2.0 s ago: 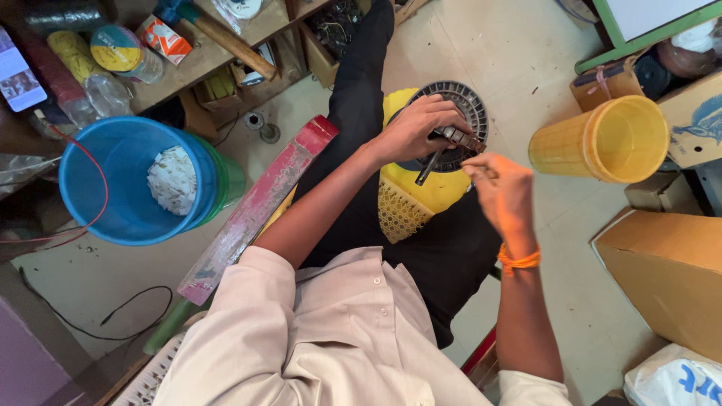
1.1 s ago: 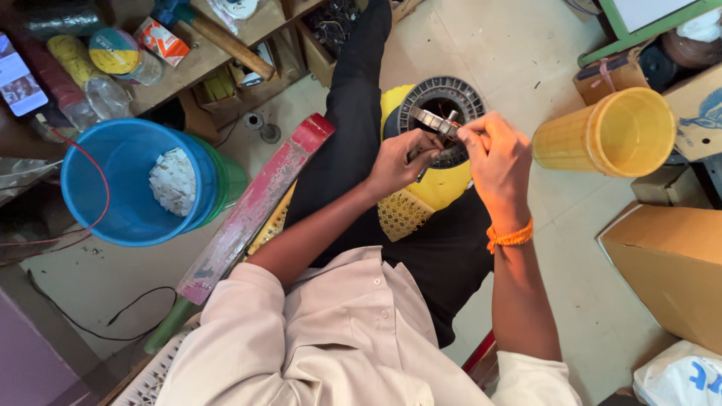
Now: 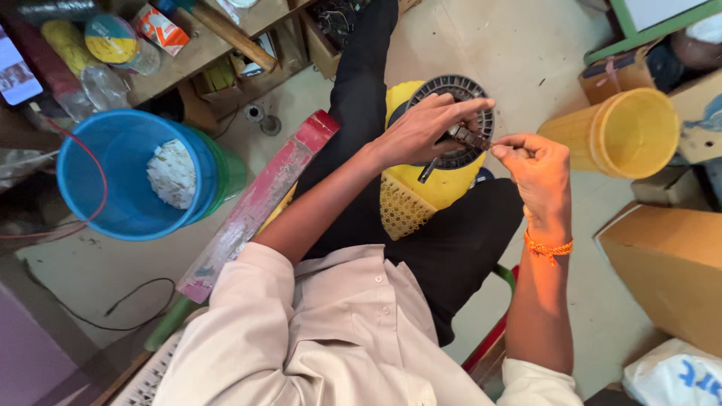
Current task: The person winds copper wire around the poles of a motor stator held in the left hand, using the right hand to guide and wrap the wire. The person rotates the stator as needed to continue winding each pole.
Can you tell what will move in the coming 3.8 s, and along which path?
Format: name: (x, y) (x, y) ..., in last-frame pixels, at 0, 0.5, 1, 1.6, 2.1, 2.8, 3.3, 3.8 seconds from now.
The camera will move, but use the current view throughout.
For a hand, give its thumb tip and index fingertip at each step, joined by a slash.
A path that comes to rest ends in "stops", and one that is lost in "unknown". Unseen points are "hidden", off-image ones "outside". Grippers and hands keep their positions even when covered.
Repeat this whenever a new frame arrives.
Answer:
metal motor stator with shaft: (460, 134) (457, 134) (451, 126) (460, 126) (465, 134) (458, 135) (457, 131) (449, 124)
thin copper wire: (489, 143) (458, 161) (467, 152) (491, 121) (493, 142) (469, 150) (459, 149) (457, 160)
left hand: (461, 148)/(493, 100) (456, 155)/(480, 152) (443, 164)/(441, 157) (461, 137)/(457, 136) (468, 148)/(502, 105) (462, 148)/(485, 120) (454, 140)/(485, 108) (439, 149)/(451, 146)
right hand: (497, 150)/(497, 145) (456, 167)/(460, 165) (476, 158)/(480, 157) (496, 120)/(501, 121) (503, 148)/(501, 144) (473, 156)/(475, 149) (465, 159)/(459, 152) (463, 172)/(457, 167)

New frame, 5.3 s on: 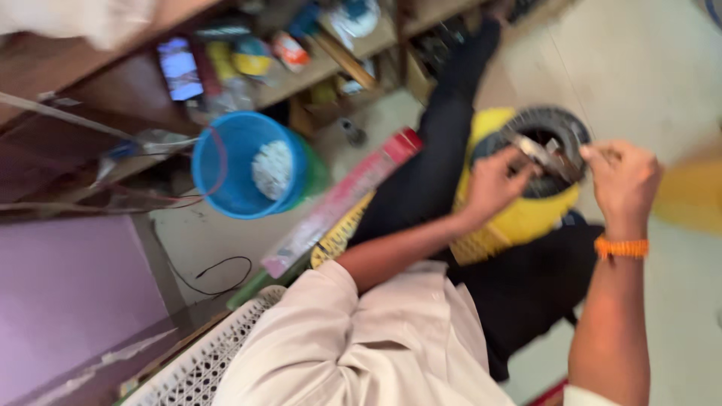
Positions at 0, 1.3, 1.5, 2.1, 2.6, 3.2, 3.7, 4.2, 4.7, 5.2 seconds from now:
metal motor stator with shaft: (545, 158) (535, 171) (534, 163) (523, 153) (542, 162) (540, 159) (541, 169) (546, 172) (544, 172) (539, 169)
thin copper wire: hidden (521, 197) (522, 208) (547, 152) (573, 148) (603, 187) (565, 208) (619, 166) (538, 200) (529, 202)
left hand: (539, 167)/(532, 159) (519, 185)/(547, 184) (517, 194)/(531, 191) (519, 180)/(517, 171) (533, 173)/(528, 168) (542, 186)/(543, 173) (538, 185)/(580, 150) (537, 191)/(586, 157) (533, 189)/(585, 153) (532, 185)/(567, 178)
right hand: (584, 150)/(592, 153) (520, 203)/(521, 197) (524, 213)/(529, 212) (556, 149)/(559, 153) (580, 145)/(583, 145) (617, 190)/(613, 189) (578, 218)/(573, 216) (641, 164)/(630, 167) (543, 209)/(544, 201) (533, 210)/(530, 200)

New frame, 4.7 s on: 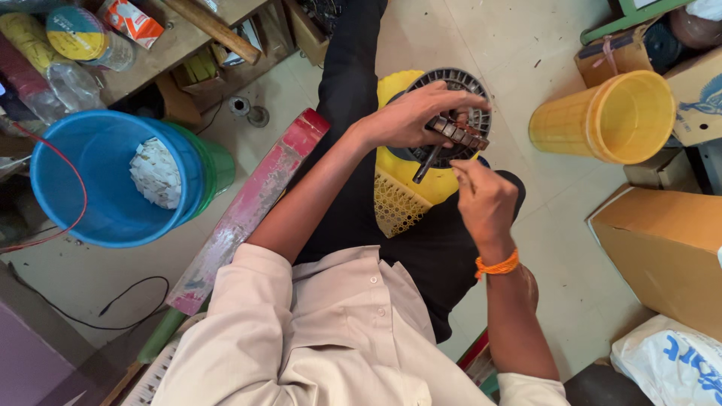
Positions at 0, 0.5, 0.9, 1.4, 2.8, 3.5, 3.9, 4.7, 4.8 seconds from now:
metal motor stator with shaft: (453, 132) (449, 130) (450, 128) (442, 116) (453, 132) (441, 119) (435, 113) (452, 130) (450, 130)
thin copper wire: (452, 160) (444, 162) (443, 171) (463, 121) (470, 146) (461, 166) (456, 106) (480, 134) (465, 143)
left hand: (446, 149)/(486, 109) (444, 147)/(475, 136) (436, 169)/(449, 162) (438, 148)/(435, 145) (452, 145)/(487, 110) (438, 162)/(438, 155) (434, 137)/(432, 140) (451, 144)/(480, 95) (450, 147)/(479, 104)
right hand: (458, 168)/(457, 160) (448, 169)/(445, 160) (448, 180)/(446, 176) (469, 119)/(476, 121) (475, 153)/(477, 148) (467, 171)/(470, 168) (464, 101)/(465, 104) (488, 137)/(487, 135) (470, 146)/(472, 145)

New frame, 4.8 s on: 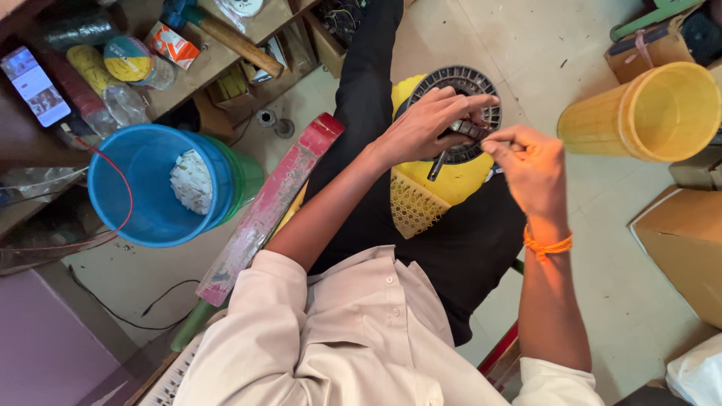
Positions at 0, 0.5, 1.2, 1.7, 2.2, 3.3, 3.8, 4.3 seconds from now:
thin copper wire: (482, 142) (460, 168) (485, 102) (508, 128) (468, 155) (480, 102) (512, 129) (464, 157)
left hand: (467, 147)/(494, 102) (452, 155)/(465, 149) (457, 132)/(451, 133) (466, 142)/(496, 102) (457, 142)/(485, 140) (456, 133)/(449, 142) (466, 141)/(497, 96) (461, 142)/(489, 138)
right hand: (487, 145)/(489, 144) (462, 174)/(463, 172) (490, 97)/(493, 96) (519, 128)/(515, 129) (471, 158)/(472, 157) (486, 99)/(493, 102) (525, 129)/(522, 130) (463, 158)/(468, 154)

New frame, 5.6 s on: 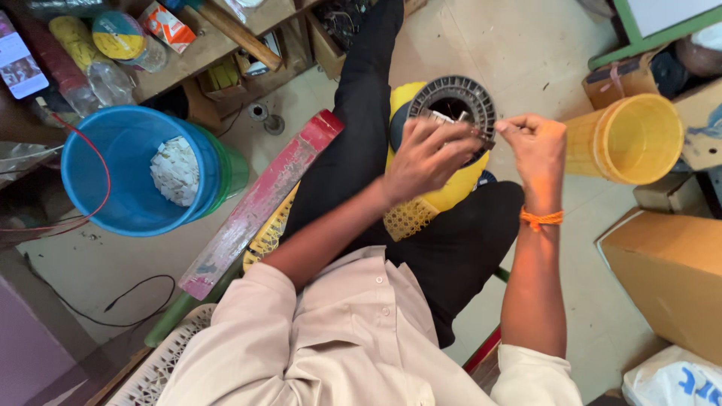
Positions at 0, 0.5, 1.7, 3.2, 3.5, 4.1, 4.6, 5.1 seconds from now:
thin copper wire: (494, 127) (464, 160) (482, 121) (470, 147) (471, 117) (489, 141) (464, 153) (454, 180)
left hand: (465, 157)/(472, 137) (460, 152)/(493, 120) (455, 143)/(450, 143) (445, 162)/(441, 156) (449, 144)/(447, 145) (459, 152)/(495, 111) (452, 150)/(491, 106) (440, 157)/(455, 152)
right hand: (498, 124)/(504, 126) (468, 165)/(471, 162) (488, 119)/(493, 119) (477, 147)/(483, 149) (476, 113)/(479, 113) (500, 145)/(498, 145) (467, 159)/(471, 155) (453, 183)/(460, 182)

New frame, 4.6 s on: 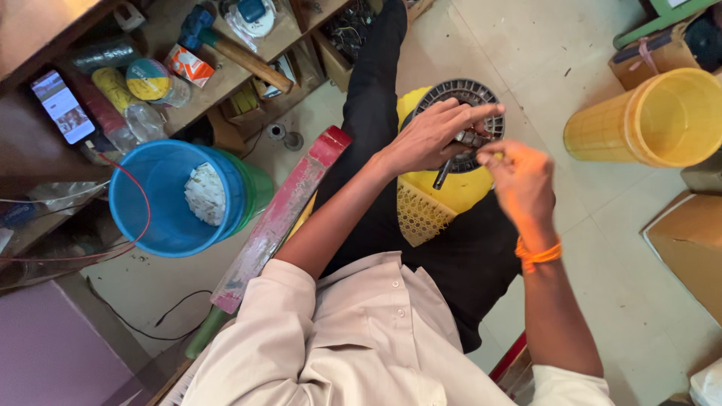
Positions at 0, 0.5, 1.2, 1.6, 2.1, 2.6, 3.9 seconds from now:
metal motor stator with shaft: (468, 136) (461, 131) (466, 130) (474, 139) (470, 140) (454, 128) (464, 136)
thin copper wire: (478, 153) (471, 181) (489, 119) (514, 141) (472, 170) (472, 137) (482, 152)
left hand: (466, 151)/(500, 104) (454, 159)/(468, 153) (466, 145)/(465, 148) (474, 154)/(503, 115) (461, 157)/(484, 153) (457, 164)/(454, 157) (464, 153)/(484, 103)
right hand: (483, 159)/(486, 154) (470, 184)/(477, 182) (495, 115)/(500, 115) (522, 140)/(523, 142) (472, 171)/(476, 169) (477, 135)/(485, 136) (487, 155)/(488, 153)

